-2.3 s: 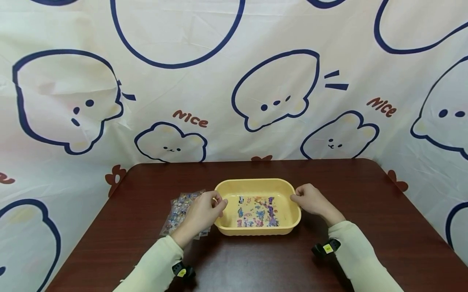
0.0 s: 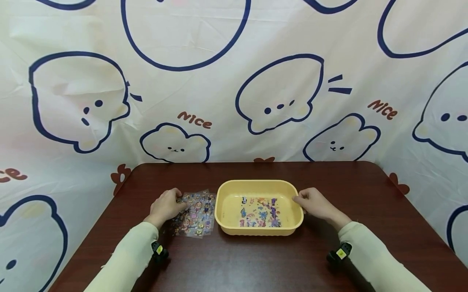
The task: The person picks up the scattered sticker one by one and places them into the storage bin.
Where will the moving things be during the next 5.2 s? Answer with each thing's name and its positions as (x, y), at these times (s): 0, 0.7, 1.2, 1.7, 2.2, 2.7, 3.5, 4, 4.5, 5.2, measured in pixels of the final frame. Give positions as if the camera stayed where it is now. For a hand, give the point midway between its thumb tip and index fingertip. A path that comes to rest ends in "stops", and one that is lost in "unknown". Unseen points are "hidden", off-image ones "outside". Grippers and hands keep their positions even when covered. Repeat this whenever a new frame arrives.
left hand: (179, 201) (181, 203) (182, 203) (183, 203) (183, 204) (184, 204) (178, 206) (176, 211) (176, 213) (173, 207)

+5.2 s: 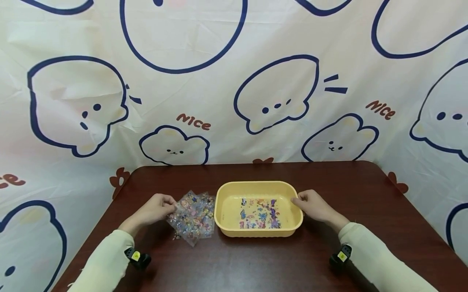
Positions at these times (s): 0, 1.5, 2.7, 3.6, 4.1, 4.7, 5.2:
clear sticker sheet with pastel cartoon characters: (192, 217) (186, 201) (199, 194) (204, 195) (208, 198) (213, 199) (219, 200)
left hand: (172, 209) (165, 195) (180, 191) (185, 192) (189, 193) (194, 194) (199, 195)

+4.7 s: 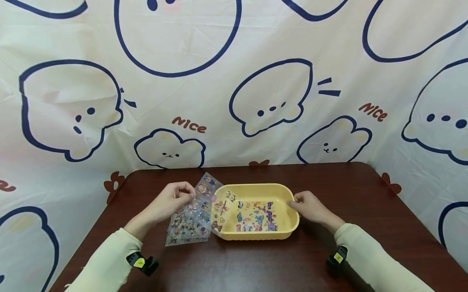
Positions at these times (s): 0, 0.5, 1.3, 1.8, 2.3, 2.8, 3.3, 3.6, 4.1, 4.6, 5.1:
clear sticker sheet with pastel cartoon characters: (209, 202) (216, 203) (222, 202) (228, 205) (232, 206) (233, 201) (231, 207) (234, 209) (237, 215) (239, 214) (246, 217)
left hand: (191, 197) (195, 198) (201, 197) (208, 201) (213, 201) (215, 198) (218, 203) (220, 206) (220, 212) (220, 214) (219, 210)

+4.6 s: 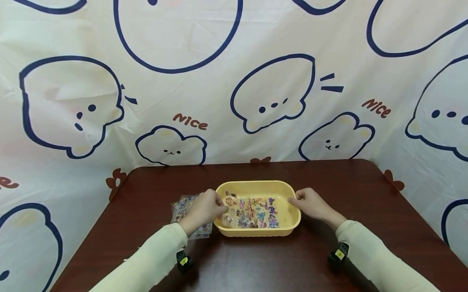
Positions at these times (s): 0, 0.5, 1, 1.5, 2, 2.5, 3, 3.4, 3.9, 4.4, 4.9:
left hand: (221, 211) (220, 208) (219, 203) (216, 199) (210, 198) (201, 198) (196, 196) (193, 193) (188, 193) (186, 199) (184, 200)

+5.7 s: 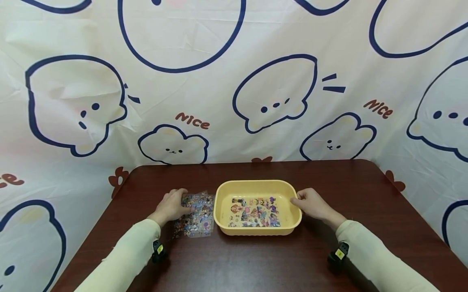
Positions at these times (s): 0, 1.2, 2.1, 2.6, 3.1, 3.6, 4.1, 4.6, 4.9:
clear sticker sheet with small dark figures: (192, 216) (192, 216) (192, 216) (192, 215) (193, 213) (193, 212) (194, 209) (193, 206) (192, 203)
left hand: (186, 201) (187, 199) (187, 200) (185, 202) (184, 201) (181, 199) (181, 196) (179, 193) (178, 192)

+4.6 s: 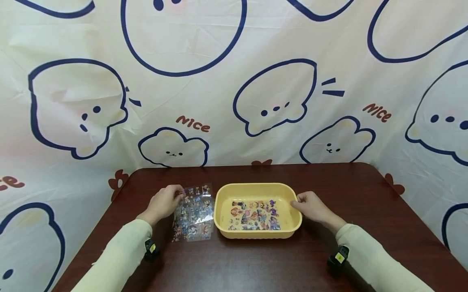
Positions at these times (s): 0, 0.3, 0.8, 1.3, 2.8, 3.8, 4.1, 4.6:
clear sticker sheet with small dark figures: (194, 208) (193, 206) (193, 201) (194, 197) (199, 181) (212, 183) (216, 185) (222, 186)
left hand: (179, 196) (178, 194) (178, 191) (177, 188) (180, 173) (192, 176) (196, 178) (203, 179)

